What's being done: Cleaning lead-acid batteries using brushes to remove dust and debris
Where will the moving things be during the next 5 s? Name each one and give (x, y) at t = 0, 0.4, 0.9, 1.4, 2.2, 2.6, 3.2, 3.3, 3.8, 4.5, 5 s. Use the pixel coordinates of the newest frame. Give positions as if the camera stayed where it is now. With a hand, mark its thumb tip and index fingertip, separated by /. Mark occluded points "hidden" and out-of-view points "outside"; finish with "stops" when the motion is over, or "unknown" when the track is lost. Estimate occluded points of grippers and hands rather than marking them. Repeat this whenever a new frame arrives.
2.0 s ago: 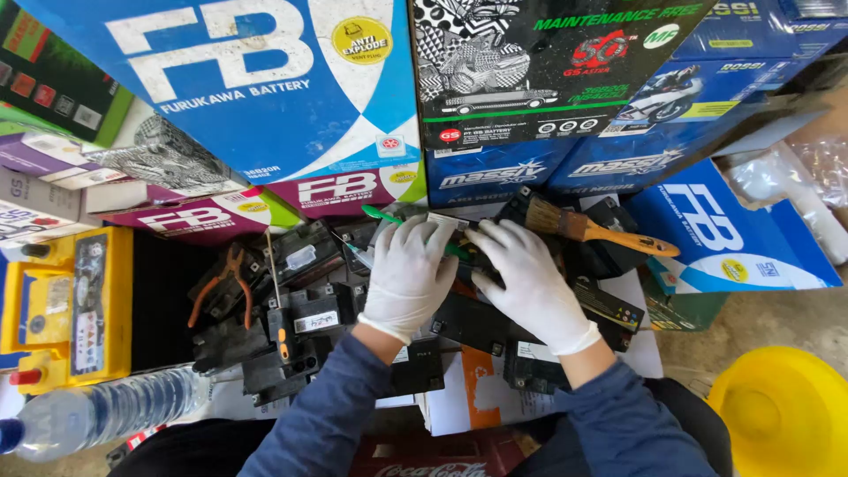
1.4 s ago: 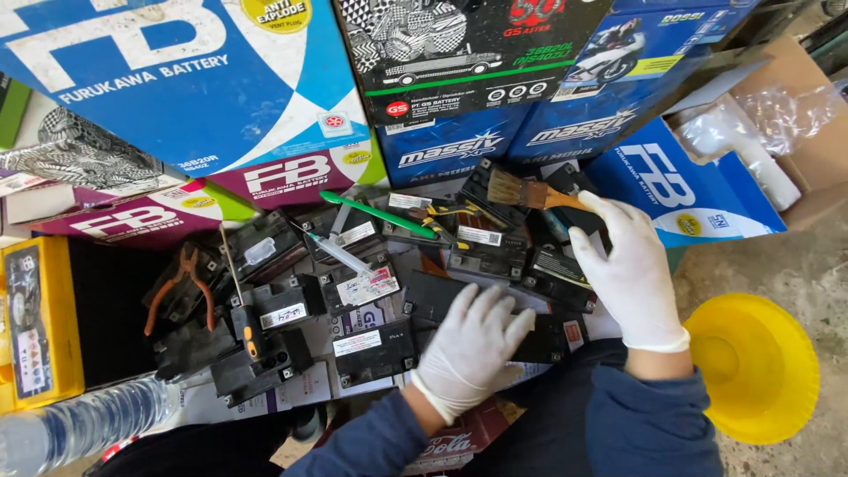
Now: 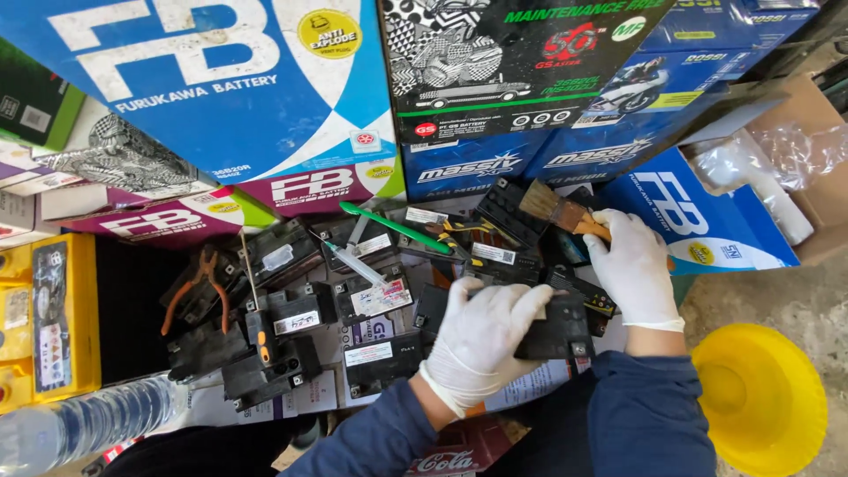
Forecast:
wooden-handled paintbrush: (587, 225) (572, 216) (494, 211) (431, 223) (567, 227) (518, 256) (418, 334) (430, 330) (487, 307) (468, 346) (482, 337)
small black battery with white label: (537, 329) (440, 331) (373, 358) (380, 369) stops
left hand: (551, 351)/(549, 295) (456, 362)/(446, 294) (386, 396)/(372, 319) (388, 403)/(385, 336) (390, 410)/(382, 331) (391, 409)/(386, 329) (365, 425)/(342, 303) (364, 424)/(341, 303) (342, 372)/(360, 332) stops
right hand: (589, 237)/(595, 217) (580, 240)/(578, 214) (507, 258)/(509, 204) (473, 267)/(451, 219) (605, 220)/(626, 188) (574, 231)/(560, 216) (443, 304)/(440, 297) (449, 295)/(444, 295) (529, 277)/(531, 263) (494, 323)/(495, 314) (501, 309)/(488, 322)

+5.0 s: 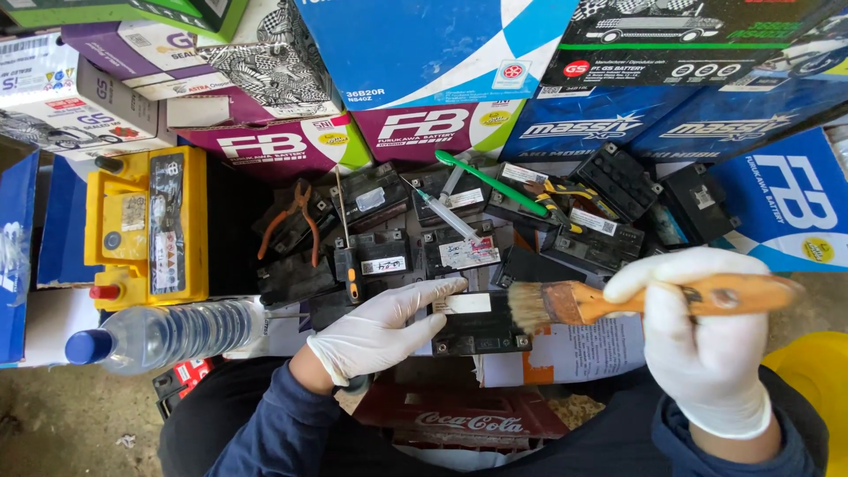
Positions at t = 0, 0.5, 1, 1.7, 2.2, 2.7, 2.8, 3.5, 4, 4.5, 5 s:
wooden-handled paintbrush: (636, 299) (600, 300) (551, 311) (524, 405) (536, 398) (541, 345) (545, 336) (523, 354) (570, 298) (582, 247) (499, 301)
left hand: (442, 319)/(465, 284) (444, 372)/(447, 253) (450, 365)/(458, 282) (451, 366)/(460, 287) (456, 365)/(460, 289) (464, 361)/(456, 287) (468, 358)/(460, 288) (463, 360)/(465, 288) (461, 361)/(461, 292) (462, 361)/(459, 280) (467, 363)/(447, 259)
right hand: (659, 272)/(637, 285) (607, 279)/(580, 288) (565, 300)/(560, 293) (540, 445)/(563, 462) (546, 432)/(564, 442) (511, 367)/(495, 334) (513, 361)/(494, 337) (502, 375)/(472, 351) (542, 309)/(526, 296) (571, 240)/(545, 214) (488, 309)/(471, 282)

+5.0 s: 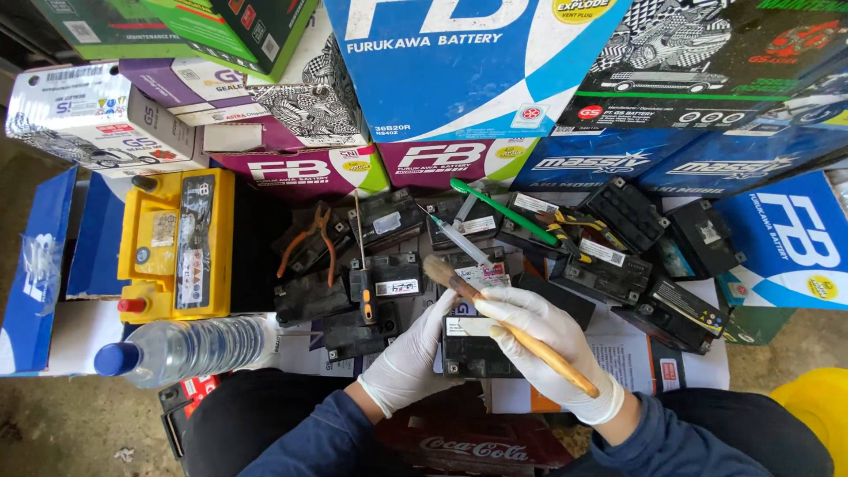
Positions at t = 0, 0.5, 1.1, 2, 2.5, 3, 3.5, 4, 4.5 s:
wooden-handled paintbrush: (510, 326) (511, 325) (509, 319) (531, 316) (563, 339) (530, 361) (539, 368) (562, 381) (585, 402)
left hand: (476, 386)/(459, 283) (473, 371)/(465, 309) (468, 365)/(456, 307) (476, 382)/(466, 307) (476, 378)/(467, 306) (477, 378)/(468, 310) stops
right hand: (500, 334)/(483, 306) (500, 333)/(487, 306) (498, 329)/(481, 304) (524, 321)/(496, 301) (547, 323)/(530, 332) (505, 359)/(501, 365) (519, 365)/(509, 364) (533, 386)/(518, 378) (552, 399)/(536, 388)

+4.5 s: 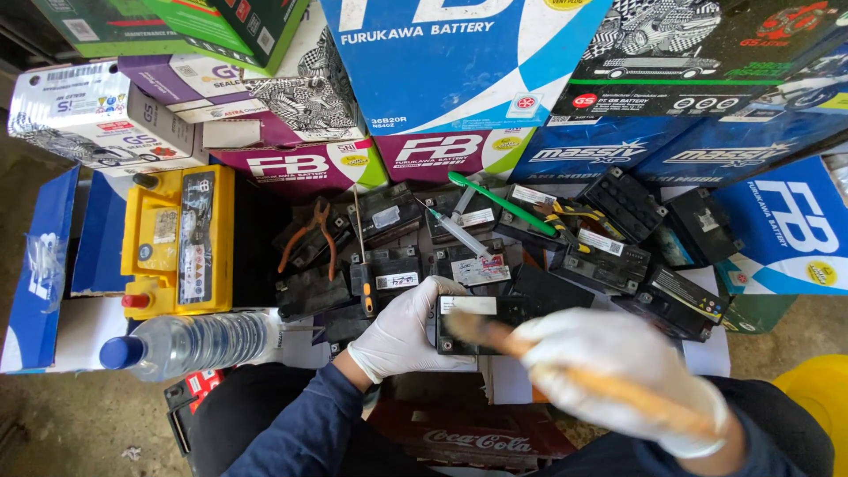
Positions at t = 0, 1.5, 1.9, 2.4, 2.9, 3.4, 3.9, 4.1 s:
wooden-handled paintbrush: (570, 371) (728, 217) (628, 220) (623, 230) stops
green toothbrush: (504, 203) (504, 203) (504, 203) (504, 203) (495, 194) (512, 208) (535, 315) (504, 315)
right hand: (543, 375)/(527, 366) (711, 192)/(713, 193) (608, 201)/(614, 204) (557, 202)/(572, 185) (500, 203)/(504, 192) (519, 224)/(518, 203) (572, 341)/(545, 304) (541, 332)/(515, 301)

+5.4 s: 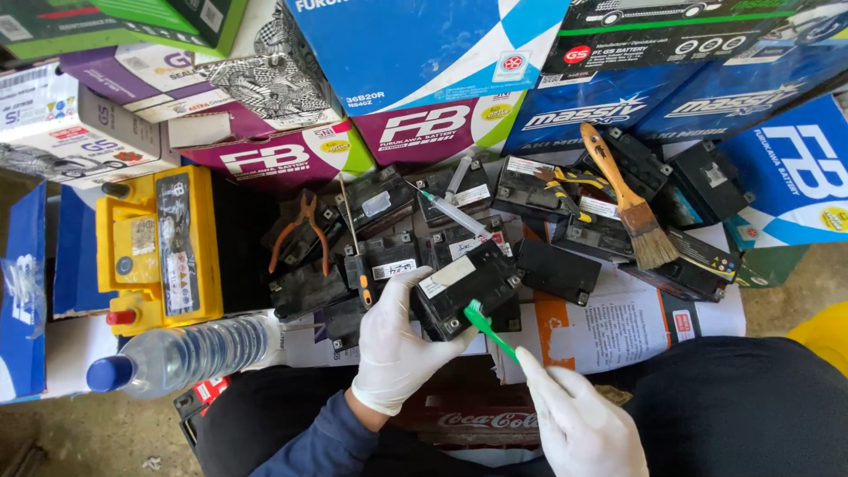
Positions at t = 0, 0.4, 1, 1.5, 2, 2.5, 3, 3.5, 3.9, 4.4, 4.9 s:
small black battery with white label: (466, 290) (464, 287) (466, 288) (470, 289) (474, 288) (476, 289) (479, 290) (483, 282) stops
green toothbrush: (507, 347) (499, 343) (509, 344) (519, 345) (521, 350) (526, 352) (534, 353) (511, 349) (510, 319) (507, 299) (511, 296)
left hand: (474, 326)/(432, 273) (468, 320)/(429, 265) (472, 324)/(430, 267) (475, 327)/(435, 266) (482, 326)/(439, 266) (482, 326)/(441, 267) (483, 332)/(444, 265) (475, 326)/(444, 238) (498, 316)/(459, 235) (503, 314)/(448, 238) (501, 312)/(449, 235)
right hand: (540, 384)/(524, 352) (528, 380)/(517, 344) (546, 386)/(529, 345) (562, 395)/(543, 347) (539, 387)/(535, 350) (550, 390)/(544, 351) (568, 392)/(554, 353) (545, 385)/(532, 346) (540, 361)/(533, 323) (533, 343)/(525, 296) (540, 336)/(532, 295)

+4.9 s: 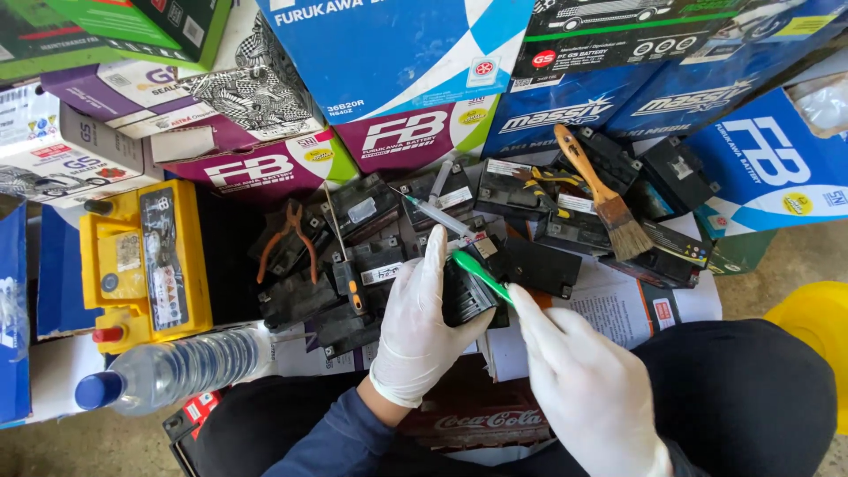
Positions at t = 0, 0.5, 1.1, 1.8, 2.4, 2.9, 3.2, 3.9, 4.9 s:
small black battery with white label: (474, 278) (471, 282) (470, 277) (470, 282) (459, 293) (461, 294) (460, 296) (444, 297) (433, 298)
green toothbrush: (498, 288) (504, 285) (494, 281) (547, 322) (491, 330) (489, 335) (509, 323) (521, 312) (505, 324)
left hand: (490, 305)/(435, 232) (491, 307)/(439, 227) (490, 304)/(433, 230) (481, 312)/(450, 245) (455, 331)/(423, 264) (458, 335)/(428, 269) (450, 331)/(428, 269) (438, 332)/(415, 270) (429, 336)/(411, 272)
right hand: (528, 324)/(518, 285) (546, 326)/(526, 285) (524, 318)/(512, 278) (578, 359)/(569, 321) (524, 355)/(506, 319) (541, 349)/(501, 324) (560, 338)/(522, 308) (559, 338)/(532, 307) (542, 327)/(512, 316)

